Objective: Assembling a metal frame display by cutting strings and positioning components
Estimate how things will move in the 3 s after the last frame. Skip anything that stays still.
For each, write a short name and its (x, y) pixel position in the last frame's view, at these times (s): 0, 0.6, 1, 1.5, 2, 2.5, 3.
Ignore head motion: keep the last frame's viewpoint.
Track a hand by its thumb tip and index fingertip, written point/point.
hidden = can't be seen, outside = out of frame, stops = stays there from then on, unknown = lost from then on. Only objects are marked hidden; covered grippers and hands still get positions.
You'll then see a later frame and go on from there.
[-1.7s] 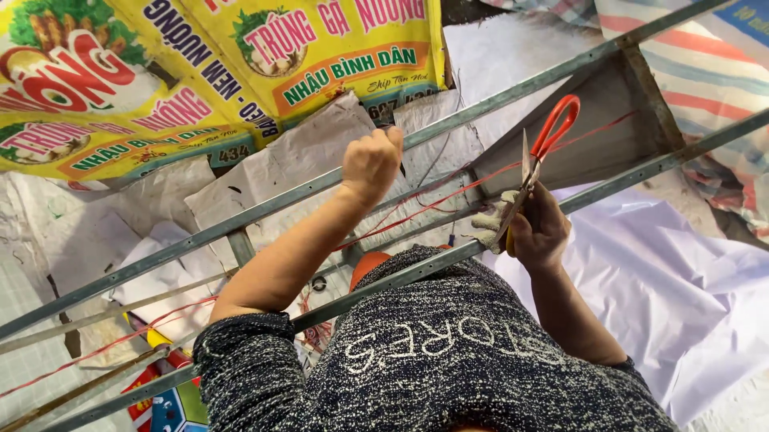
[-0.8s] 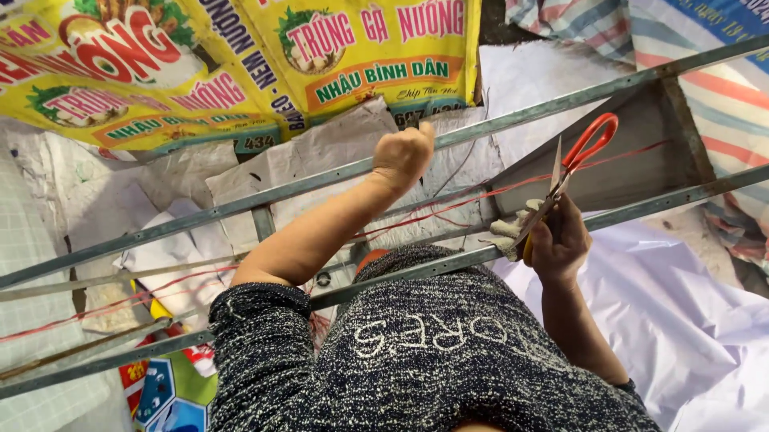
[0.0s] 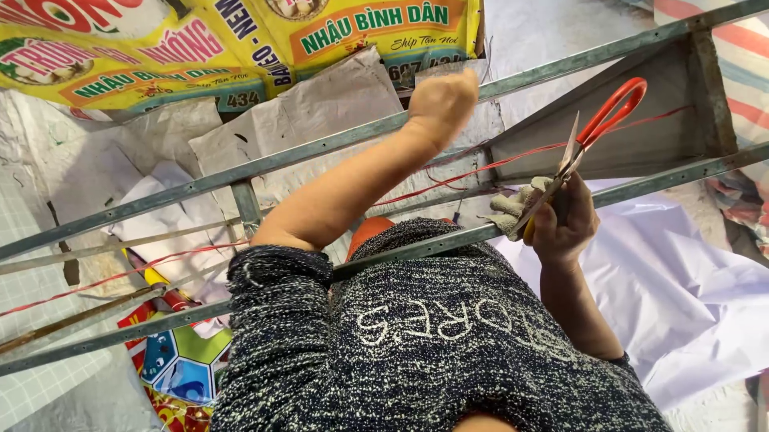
orange-handled scissors bunched with work gloves: (556, 182) (554, 185) (554, 184) (555, 179) (342, 180) (225, 203) (230, 204)
small piece of sandpaper: (445, 74) (439, 109) (447, 91) (448, 101) (448, 101) (437, 103) (534, 80)
left hand: (453, 86)/(459, 95) (443, 121)/(437, 110) (459, 120)/(467, 78) (449, 181)/(460, 134) (365, 180)/(392, 156) (229, 200)/(250, 203) (220, 202)/(227, 195)
right hand: (547, 205)/(574, 174) (546, 205)/(570, 172) (548, 203)/(570, 169) (550, 185)/(556, 156) (359, 226)/(354, 176) (425, 131)/(413, 71) (508, 97)/(515, 56)

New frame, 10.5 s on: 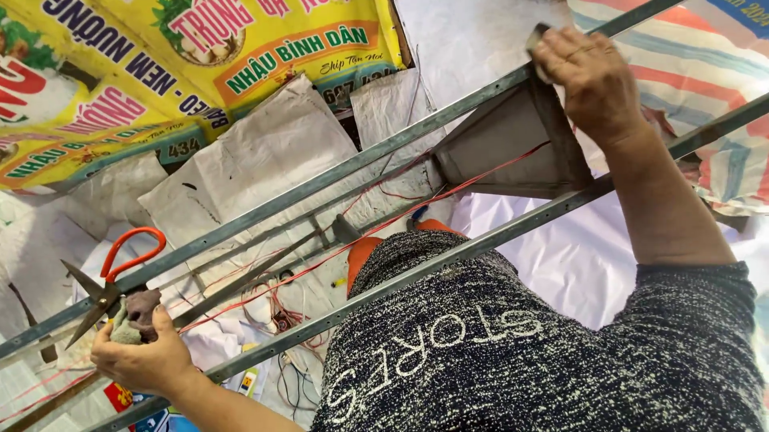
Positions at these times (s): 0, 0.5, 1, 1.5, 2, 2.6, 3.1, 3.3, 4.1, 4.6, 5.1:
orange-handled scissors bunched with work gloves: (121, 301) (128, 301) (140, 300) (143, 301) (133, 300) (129, 300) (139, 300) (149, 300) (154, 297) (149, 299) (142, 298)
small piece of sandpaper: (542, 50) (552, 76) (594, 147) (616, 187) (652, 168) outside (636, 168) (636, 174) (579, 64) (573, 54) (636, 14)
left hand: (157, 311)/(109, 333) (163, 307)/(116, 327) (175, 305)/(132, 325) (177, 309)/(135, 326) (168, 312)/(127, 325) (166, 312)/(122, 328) (171, 307)/(129, 327) (179, 309)/(137, 327) (186, 305)/(143, 323) (183, 303)/(139, 324) (176, 302)/(130, 324)
right hand: (564, 63)/(543, 50) (568, 84)/(548, 73) (618, 157)/(591, 145) (630, 195)/(613, 187) (672, 180)/(655, 163) (767, 123)/(756, 101) (667, 177)/(649, 152) (651, 166)/(631, 150) (595, 53)/(584, 41) (597, 56)/(574, 49) (654, 23)/(639, 7)

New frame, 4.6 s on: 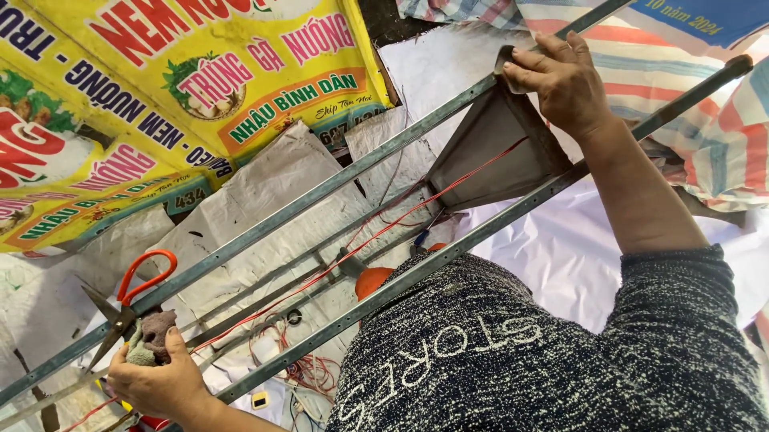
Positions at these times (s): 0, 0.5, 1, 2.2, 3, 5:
small piece of sandpaper: (509, 67) (560, 31) hidden (398, 131) (360, 148) (598, 18)
left hand: (172, 330)/(127, 353) (165, 330)/(118, 353) stops
right hand: (530, 66)/(510, 62) (577, 36)/(562, 25) (634, 22)/(623, 16) (414, 136)/(388, 127) (385, 144)/(356, 145) (634, 37)/(599, 13)

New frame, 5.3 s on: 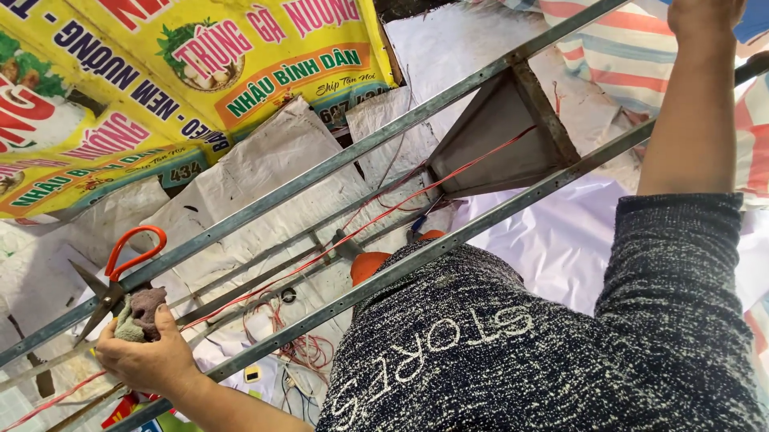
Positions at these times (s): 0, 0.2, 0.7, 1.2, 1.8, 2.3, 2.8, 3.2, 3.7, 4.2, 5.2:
orange-handled scissors bunched with work gloves: (129, 302) (130, 303) (134, 307) (138, 313) (134, 312) (127, 312) (131, 308) (128, 310) (115, 324) outside outside
small piece of sandpaper: (598, 38) (579, 54) (531, 96) (576, 174) (614, 167) (737, 104) (627, 158) (509, 216) (390, 276) (323, 297) (182, 385)
left hand: (159, 309)/(114, 327) (162, 309)/(117, 326) (165, 313)/(121, 330) (170, 315)/(129, 336) (168, 317)/(125, 336) (163, 315)/(118, 337) (164, 317)/(121, 332) (164, 319)/(115, 329) (139, 330)/(98, 342) outside outside
right hand: (695, 16)/outside (603, 27)/(573, 5) (558, 105)/(530, 92) (598, 179)/(578, 166) (629, 174)/(615, 162) (746, 107)/(732, 98) (647, 176)/(629, 150) (527, 228)/(505, 214) (401, 286)/(386, 274) (345, 311)/(321, 305) (214, 374)/(180, 398)

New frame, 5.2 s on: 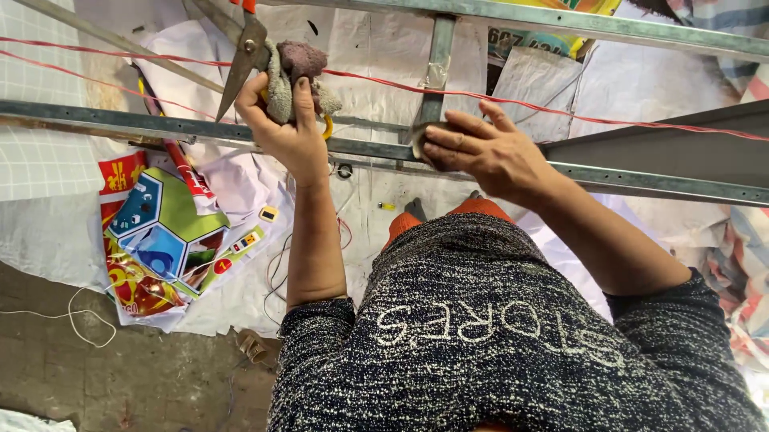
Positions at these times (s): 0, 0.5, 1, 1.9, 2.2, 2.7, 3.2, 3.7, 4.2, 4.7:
orange-handled scissors bunched with work gloves: (272, 64) (271, 61) (273, 63) (274, 54) (276, 54) (275, 54) (280, 47) (283, 48) (283, 51) (275, 47)
small piece of sandpaper: (428, 142) (481, 48) (479, 15) (530, 1) (593, 14) (611, 11) (636, 29) outside (749, 32) (576, 14)
left hand: (298, 82)/(266, 80) (300, 81)/(268, 83) (300, 81)/(267, 84) (299, 73)/(268, 77) (300, 73)/(269, 76) (299, 75)/(269, 75) (303, 67)/(271, 71) (307, 65)/(274, 68) (308, 71)/(277, 72) (304, 73)/(276, 74)
right hand: (460, 154)/(424, 151) (510, 60)/(479, 57) (493, 17)/outside (556, 20)/outside (601, 42)/(588, 5) (631, 30)/outside (647, 58)/(634, 23) outside (742, 67)/(735, 50) (592, 24)/(573, 22)

